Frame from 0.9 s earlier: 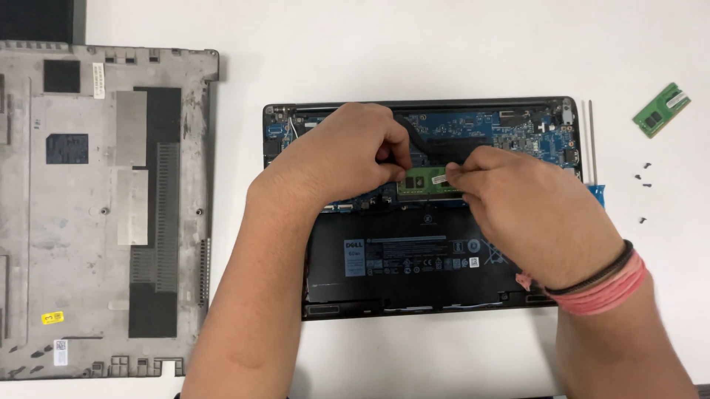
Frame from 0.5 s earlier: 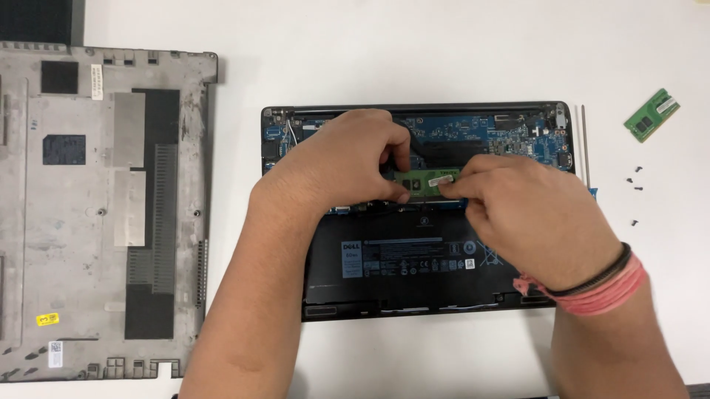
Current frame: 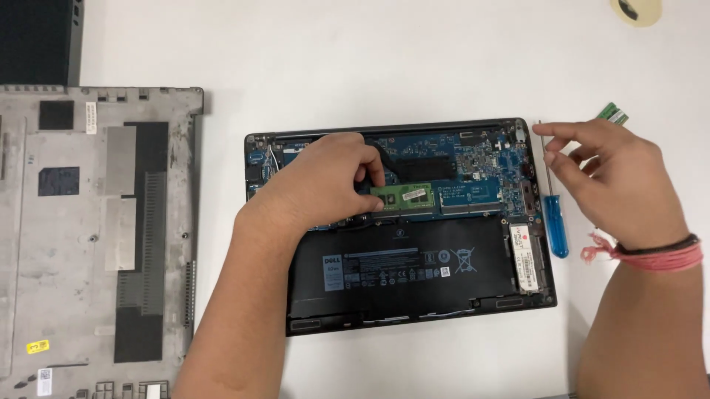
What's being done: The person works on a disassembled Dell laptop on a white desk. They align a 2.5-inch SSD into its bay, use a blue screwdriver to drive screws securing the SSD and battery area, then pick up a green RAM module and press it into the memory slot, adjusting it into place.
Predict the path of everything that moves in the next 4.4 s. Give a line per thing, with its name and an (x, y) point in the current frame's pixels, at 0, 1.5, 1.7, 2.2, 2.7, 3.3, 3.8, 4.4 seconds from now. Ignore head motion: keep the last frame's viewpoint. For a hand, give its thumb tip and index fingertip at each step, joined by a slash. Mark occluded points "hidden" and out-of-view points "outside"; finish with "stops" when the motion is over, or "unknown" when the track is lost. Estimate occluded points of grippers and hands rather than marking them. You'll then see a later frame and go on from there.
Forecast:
green RAM module: (402, 198) (401, 198) (403, 197) (419, 171) (427, 220) (401, 188) (399, 198) (399, 197)
left hand: (381, 211)/(370, 192) (360, 200)/(380, 179) (347, 199)/(376, 181) (372, 173)/(387, 171) (428, 208)/(435, 160) (381, 187)/(373, 181) (375, 202)/(366, 197) (375, 187)/(370, 185)
right hand: (547, 158)/(533, 129) (439, 193)/(450, 186) (449, 193)/(448, 185) (448, 176)/(445, 172) (443, 186)/(443, 179) (432, 182)/(423, 173) (427, 185)/(415, 180) (427, 179)/(414, 175)

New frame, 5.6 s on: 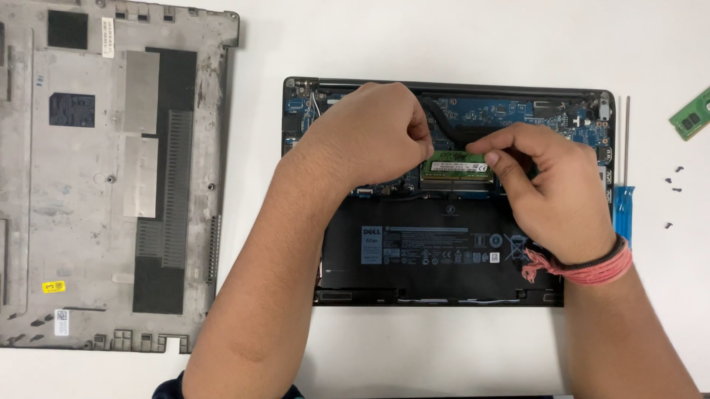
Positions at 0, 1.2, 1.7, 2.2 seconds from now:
green RAM module: (457, 167) (484, 158) (546, 170) (543, 168)
left hand: (422, 151)/(414, 154) (448, 146)/(442, 152) (467, 147)/(470, 126) (468, 152)/(471, 127)
right hand: (491, 152)/(477, 147) (524, 147)/(516, 138) (586, 157)/(573, 145) (584, 158)/(573, 149)

